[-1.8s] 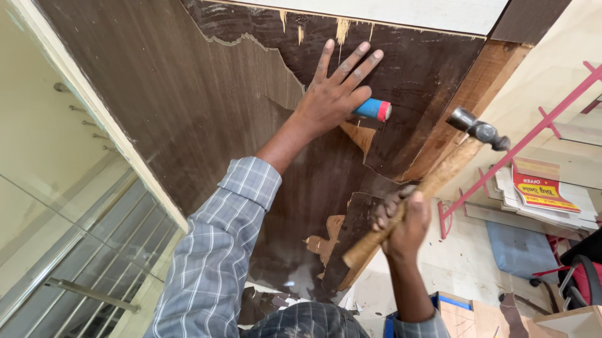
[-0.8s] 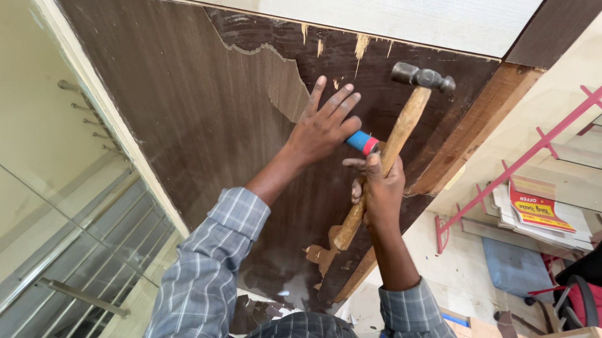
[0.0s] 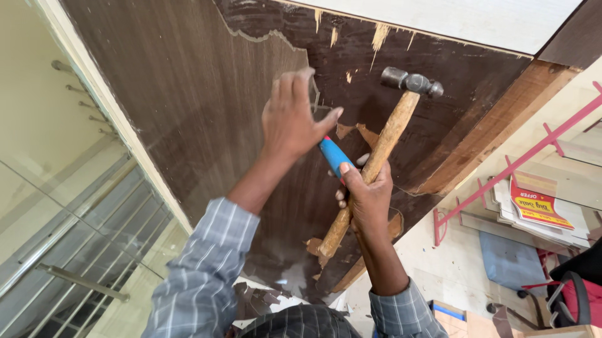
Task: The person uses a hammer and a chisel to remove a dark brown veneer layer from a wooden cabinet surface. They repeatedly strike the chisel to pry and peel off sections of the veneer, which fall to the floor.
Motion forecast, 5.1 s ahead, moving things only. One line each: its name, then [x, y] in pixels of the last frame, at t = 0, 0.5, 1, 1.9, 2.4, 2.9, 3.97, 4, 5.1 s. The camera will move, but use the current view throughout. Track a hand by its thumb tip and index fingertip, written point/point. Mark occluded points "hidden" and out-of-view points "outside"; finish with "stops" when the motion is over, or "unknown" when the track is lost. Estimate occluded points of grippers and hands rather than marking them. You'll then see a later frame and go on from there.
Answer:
ball-peen hammer with wooden handle: [384, 146] [390, 138] [353, 145] [389, 126] [393, 80] [424, 136] [401, 136] [397, 138] [329, 69]
chisel with blue and pink handle: [325, 142] [312, 130] [282, 136] [304, 106] [301, 73] [308, 58] [293, 61] [294, 61] [255, 79]
small brown veneer fragment: [303, 84] [268, 100] [248, 168] hidden hidden hidden hidden hidden hidden
left hand: [332, 114]/[308, 77] [267, 119]/[259, 120] [236, 199]/[235, 194] [303, 144]/[304, 114] [319, 83]/[329, 62] [320, 61]/[323, 39] [298, 63]/[301, 45] [297, 63]/[301, 46] [250, 45]/[223, 30]
right hand: [346, 164]/[363, 161] [341, 163]/[362, 159] [314, 165]/[330, 162] [339, 144]/[359, 142] [361, 98]/[369, 98] [391, 160]/[386, 156] [368, 146]/[369, 151] [363, 147]/[364, 152] [301, 89]/[313, 88]

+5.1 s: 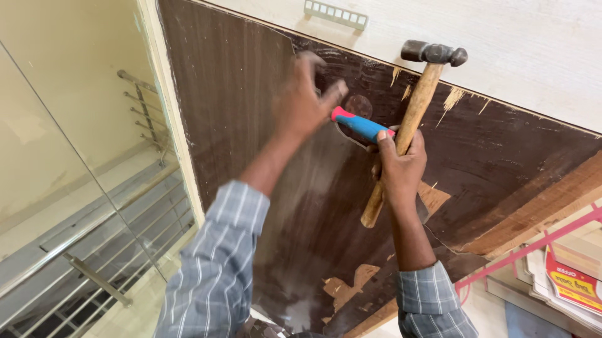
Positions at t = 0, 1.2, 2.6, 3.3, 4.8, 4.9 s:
ball-peen hammer with wooden handle: [413, 116] [365, 102] [256, 90] [295, 105] [400, 227] [410, 244]
chisel with blue and pink handle: [339, 115] [301, 112] [238, 99] [262, 119] [332, 234] [343, 246]
large brown veneer sheet: [243, 89] [217, 96] [207, 131] [178, 161] [260, 263] [274, 271]
left hand: [339, 84]/[316, 67] [253, 78]/[253, 98] [207, 160]/[217, 183] [183, 221]/[195, 238] [235, 259]/[247, 270] [255, 259]/[265, 270]
right hand: [382, 130]/[391, 131] [332, 123]/[349, 128] [257, 109]/[273, 108] [287, 127]/[302, 128] [373, 244]/[384, 241] [382, 256]/[394, 254]

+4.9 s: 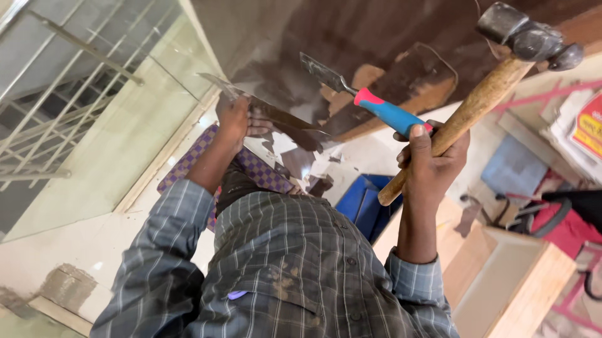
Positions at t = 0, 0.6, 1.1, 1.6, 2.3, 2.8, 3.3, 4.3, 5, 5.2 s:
ball-peen hammer with wooden handle: [468, 115] [461, 171] [435, 152] [346, 102] [300, 44] [336, 1] outside outside outside outside
chisel with blue and pink handle: [367, 99] [383, 152] [363, 136] [283, 95] [240, 7] outside outside outside outside outside
large brown veneer sheet: [270, 113] [313, 136] [298, 150] hidden hidden hidden hidden hidden hidden hidden
left hand: [247, 94]/[259, 109] [303, 117]/[311, 134] [290, 116]/[291, 119] [283, 122]/[287, 117] [255, 41]/[250, 24] outside outside outside outside outside
right hand: [419, 124]/[434, 124] [421, 179]/[433, 181] [399, 161]/[412, 163] [319, 118]/[334, 123] [271, 72]/[284, 73] [295, 20]/[312, 15] outside outside outside outside

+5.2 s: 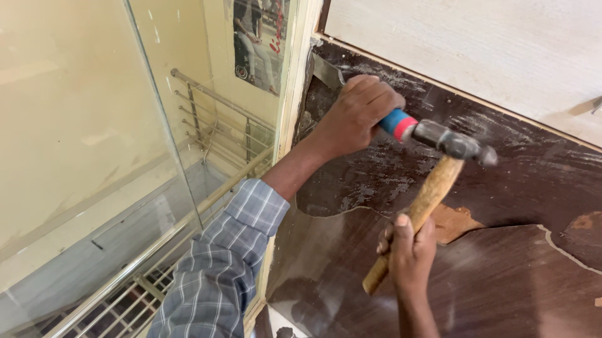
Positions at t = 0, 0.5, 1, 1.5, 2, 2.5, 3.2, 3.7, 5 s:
ball-peen hammer with wooden handle: [425, 203] [422, 209] [428, 226] [435, 244] [415, 224] [397, 227] [393, 226] [363, 222] [309, 213]
chisel with blue and pink handle: [363, 100] [313, 144] [343, 137] [357, 124] [360, 124] [332, 144] [295, 133] [296, 118] [291, 111]
left hand: [380, 113]/[398, 104] [338, 162]/[334, 154] [357, 155]/[368, 143] [374, 137]/[386, 123] [377, 135]/[387, 121] [341, 169]/[350, 155] [309, 157]/[300, 142] [309, 140]/[300, 119] [304, 137]/[292, 115]
right hand: [405, 216]/[400, 221] [407, 229]/[401, 232] [413, 239]/[405, 240] [399, 244]/[393, 242] [391, 237]/[389, 236] [381, 239]/[380, 240] [378, 242]/[376, 243] [357, 246]/[362, 234] [325, 241]/[336, 217]

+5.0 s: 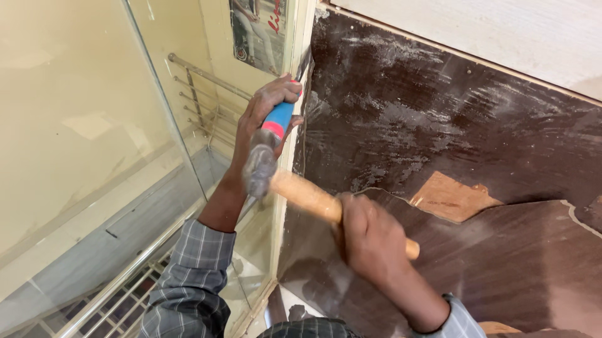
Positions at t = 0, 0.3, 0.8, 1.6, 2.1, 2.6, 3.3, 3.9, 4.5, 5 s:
ball-peen hammer with wooden handle: [315, 200] [319, 227] [326, 248] [323, 241] [330, 230] [327, 275] [423, 244] [453, 241] [416, 224] [401, 211]
chisel with blue and pink handle: [290, 94] [292, 122] [295, 121] [291, 131] [293, 135] [295, 144] [344, 143] [347, 119] stops
left hand: [305, 121]/[291, 99] [305, 143]/[295, 125] [307, 142]/[297, 122] [301, 151]/[292, 134] [303, 153]/[295, 136] [303, 161]/[296, 146] [359, 161]/[366, 147] [363, 139]/[372, 124] [360, 136]/[369, 123] [353, 130]/[370, 120]
right hand: [333, 227]/[342, 202] [335, 242]/[348, 217] [343, 261]/[355, 233] [337, 254]/[350, 229] [343, 244]/[352, 223] [347, 259]/[350, 242] [410, 262]/[417, 254] [435, 254]/[432, 246] [392, 230]/[385, 224] [392, 224]/[385, 222]

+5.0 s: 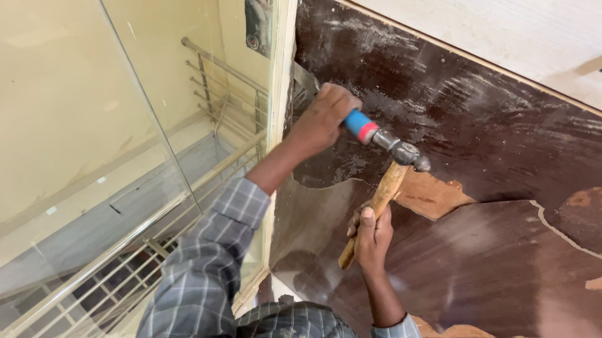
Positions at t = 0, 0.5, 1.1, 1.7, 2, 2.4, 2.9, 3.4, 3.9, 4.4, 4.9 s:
ball-peen hammer with wooden handle: [380, 200] [389, 213] [436, 244] [380, 221] [390, 224] [395, 224] [368, 212] [341, 209] [299, 224] [324, 201] [333, 221]
chisel with blue and pink handle: [335, 102] [295, 126] [335, 127] [340, 121] [303, 134] [282, 128] [286, 116] [285, 119] [286, 121] [287, 126] [288, 131]
left hand: [341, 115]/[356, 105] [314, 141]/[307, 132] [350, 144]/[358, 134] [347, 138]/[359, 130] [319, 153]/[316, 143] [292, 145]/[288, 134] [290, 131]/[290, 122] [290, 133]/[288, 124] [291, 135]/[289, 124] [291, 145]/[291, 138] [294, 146]/[290, 139]
right hand: [369, 211]/[364, 210] [378, 227]/[375, 228] [409, 250]/[403, 243] [371, 230]/[367, 229] [379, 235]/[377, 236] [384, 235]/[378, 237] [358, 225]/[356, 226] [331, 223]/[340, 216] [304, 236]/[319, 219] [324, 220]/[337, 210] [334, 237]/[347, 231]

